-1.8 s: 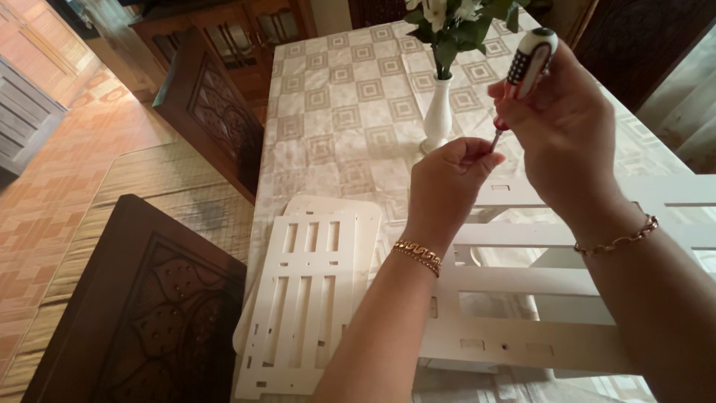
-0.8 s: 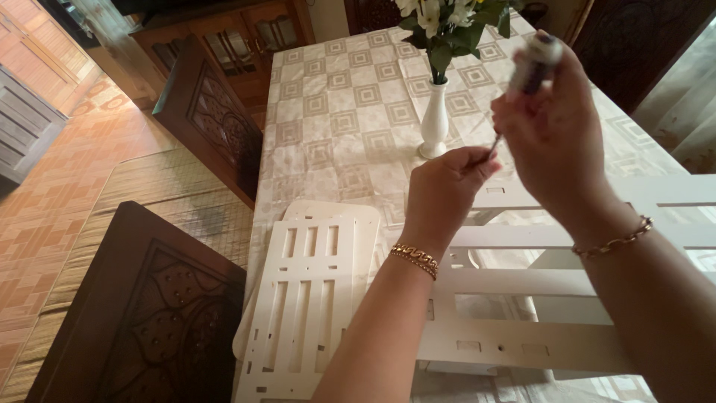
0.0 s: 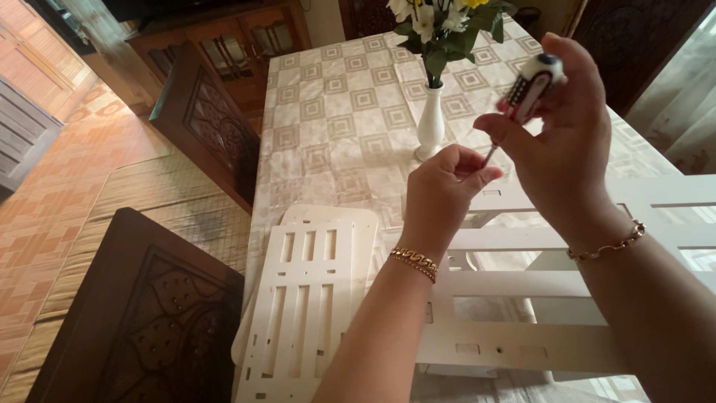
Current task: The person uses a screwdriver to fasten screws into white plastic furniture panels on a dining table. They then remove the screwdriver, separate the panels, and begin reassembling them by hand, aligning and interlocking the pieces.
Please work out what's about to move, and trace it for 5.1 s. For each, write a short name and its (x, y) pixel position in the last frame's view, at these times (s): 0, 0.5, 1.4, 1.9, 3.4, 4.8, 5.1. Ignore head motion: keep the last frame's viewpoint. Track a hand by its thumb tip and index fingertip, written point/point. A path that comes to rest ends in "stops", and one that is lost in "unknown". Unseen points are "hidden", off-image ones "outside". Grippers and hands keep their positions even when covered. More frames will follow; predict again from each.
flag-patterned screwdriver: (515, 114) (491, 109) (522, 110) (529, 105) (564, 131) outside outside
left hand: (496, 170)/(484, 168) (492, 164)/(483, 156) (496, 170)/(490, 165) (493, 165)/(490, 154) (382, 191)/(380, 184) (363, 328)/(351, 310) (629, 386)/(569, 368)
right hand: (486, 126)/(544, 54) (504, 105)/(536, 34) (497, 115)/(552, 66) (501, 114)/(533, 54) (570, 81)/(555, 85) outside/(426, 396) (659, 366)/(667, 276)

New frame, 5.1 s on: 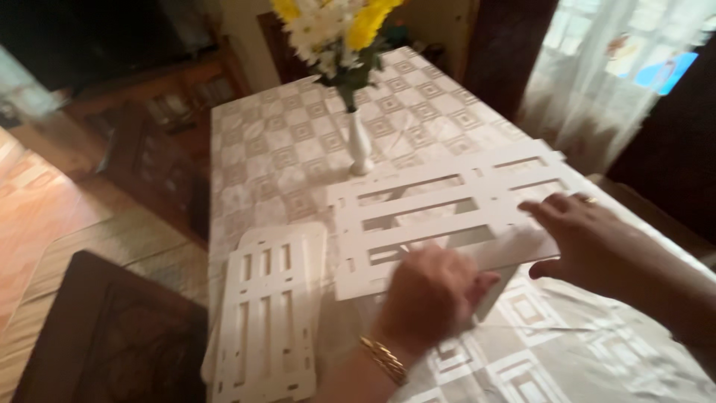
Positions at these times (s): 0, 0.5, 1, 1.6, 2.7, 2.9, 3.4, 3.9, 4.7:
large white slatted panel: (453, 218) (469, 211) (472, 203) (464, 188) (459, 188) (478, 205) (490, 241) (477, 223) (477, 223)
plain white tabbed panel: (496, 291) (500, 267) (505, 245) (483, 256) (552, 245) (659, 230) (485, 180) (334, 247) (254, 302)
curved white slotted side piece: (402, 303) (402, 303) (408, 300) (389, 289) (367, 301) (382, 313) (387, 337) (376, 345) (376, 345)
left hand: (494, 281)/(460, 283) (533, 254)/(517, 218) (510, 249)/(500, 226) (473, 294)/(458, 293) (437, 239)/(421, 218) (442, 251)/(437, 231) (478, 285)/(456, 256) (276, 314)/(290, 291) (245, 351)/(245, 348)
right hand: (524, 271)/(516, 206) (526, 238)/(501, 197) (547, 215)/(499, 186) (528, 202)/(488, 178) (569, 243)/(580, 234) (616, 225)/(632, 209) (508, 215)/(492, 207) (378, 271)/(356, 265) (447, 295)/(451, 269)

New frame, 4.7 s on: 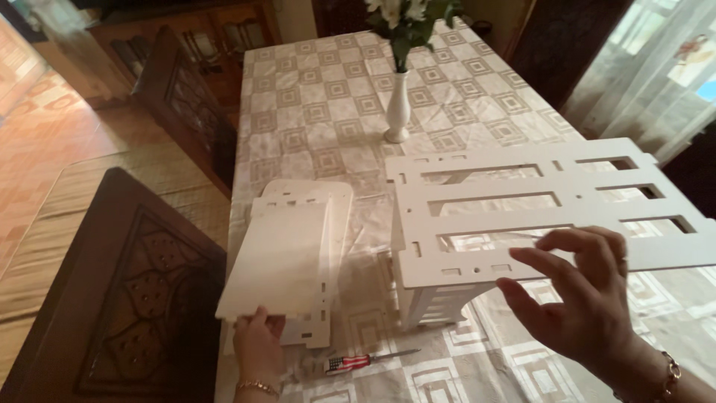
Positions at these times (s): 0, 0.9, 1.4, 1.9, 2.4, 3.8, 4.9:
large white slatted panel: (548, 208) (544, 213) (554, 220) (554, 227) (551, 223) (586, 208) (559, 230)
plain white tabbed panel: (277, 260) (287, 273) (280, 232) stops
smudged plain white tabbed panel: (401, 282) (401, 282) hidden hidden hidden (398, 237) (400, 230)
curved white slotted side piece: (442, 305) (442, 305) (442, 305) (463, 304) (463, 307) (433, 271) (439, 292)
left hand: (262, 306)/(261, 303) (303, 332)/(294, 322) (472, 313)/(395, 269) (438, 282)/(423, 277) (442, 279)/(420, 279) (439, 280)/(412, 274) (460, 300)/(404, 261)
right hand: (503, 280)/(517, 253) (517, 266)/(469, 239) (505, 279)/(448, 242) (497, 277)/(439, 240) (481, 299)/(445, 238) (445, 233)/(435, 183) (448, 249)/(432, 204)

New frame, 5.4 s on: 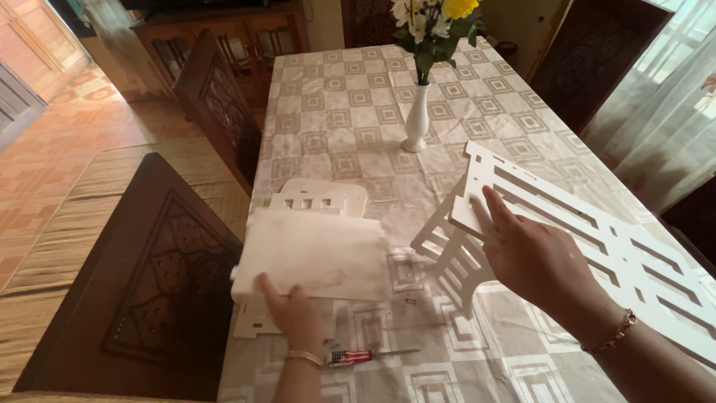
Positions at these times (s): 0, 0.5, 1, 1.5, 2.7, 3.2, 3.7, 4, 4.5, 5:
large white slatted panel: (582, 244) (571, 232) (562, 218) (570, 172) (510, 259) (561, 253) (581, 244) (579, 241) (565, 243) (584, 238)
smudged plain white tabbed panel: (315, 255) (303, 281) (350, 258) stops
curved white slotted side piece: (464, 266) (464, 266) (464, 266) (367, 254) (303, 256) stops
curved white slotted side piece: (436, 227) (425, 226) (409, 217) (415, 161) (378, 236) (405, 204) (413, 197) (405, 206) (394, 210) (291, 239)
left hand: (297, 289)/(265, 277) (293, 302)/(266, 309) (402, 281)/(382, 237) (346, 249)/(354, 241) (461, 212)/(452, 196) (516, 162)/(506, 165) (551, 150)/(511, 164) (549, 154)/(502, 168) (517, 169)/(505, 163) (375, 163)/(376, 162)
right hand: (486, 236)/(488, 187) (474, 243)/(458, 189) (456, 250)/(444, 191) (466, 237)/(466, 176) (520, 317)/(530, 270) (603, 208)/(601, 187) (544, 155)/(556, 160) (540, 159)/(554, 161) (524, 168)/(533, 169) (540, 163)/(553, 162)

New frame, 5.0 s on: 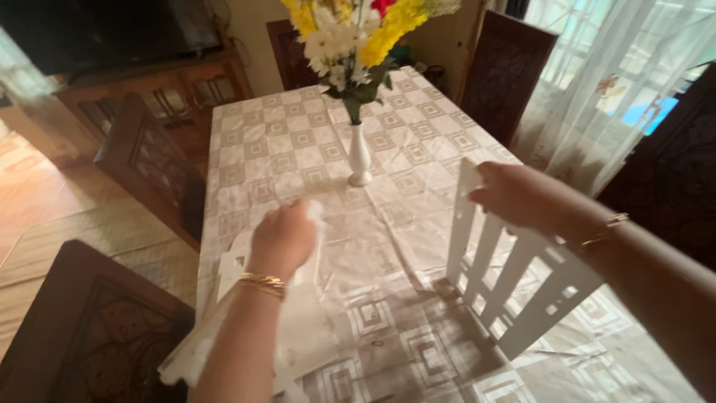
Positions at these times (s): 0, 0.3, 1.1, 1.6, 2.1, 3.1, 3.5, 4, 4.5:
large white slatted panel: (517, 266) (512, 256) (389, 289) (387, 288) (387, 291) (401, 270) (466, 298) (470, 263) (483, 274)
curved white slotted side piece: (229, 308) (213, 306) (244, 339) (242, 335) (241, 335) (242, 337) (239, 342) (263, 249) (347, 316)
left hand: (313, 212)/(314, 210) (272, 290)/(290, 273) (301, 354)/(307, 337) (299, 362)/(302, 342) (294, 367)/(303, 340) (289, 366)/(301, 343) (297, 360)/(300, 340) (269, 279)/(254, 253) (324, 313)/(314, 287)
right hand: (467, 198)/(479, 194) (474, 202)/(468, 174) (372, 352)/(343, 335) (389, 351)/(352, 337) (376, 379)/(366, 348) (400, 316)/(390, 293) (449, 362)/(433, 326) (488, 313)/(468, 282) (543, 305)/(533, 296)

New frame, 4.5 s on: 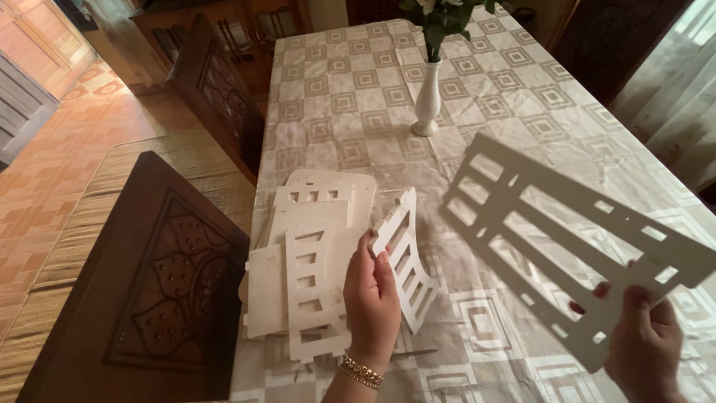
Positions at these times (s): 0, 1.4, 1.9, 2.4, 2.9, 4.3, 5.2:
large white slatted panel: (565, 241) (479, 274) stops
curved white slotted side piece: (405, 263) (588, 229) (603, 236) (601, 238) (602, 259) (604, 238) (607, 242)
left hand: (381, 256)/(373, 230) (562, 197)/(568, 186) (559, 225)/(575, 199) (557, 233)/(567, 200) (578, 230)/(560, 191) (548, 248)/(561, 242) (546, 247)/(561, 247)
right hand: (631, 285)/(618, 274) (570, 279)/(579, 255) (584, 254)/(593, 272) (588, 256)/(588, 262) (614, 265)/(609, 259) (590, 264)/(587, 256) (591, 266)/(589, 257)

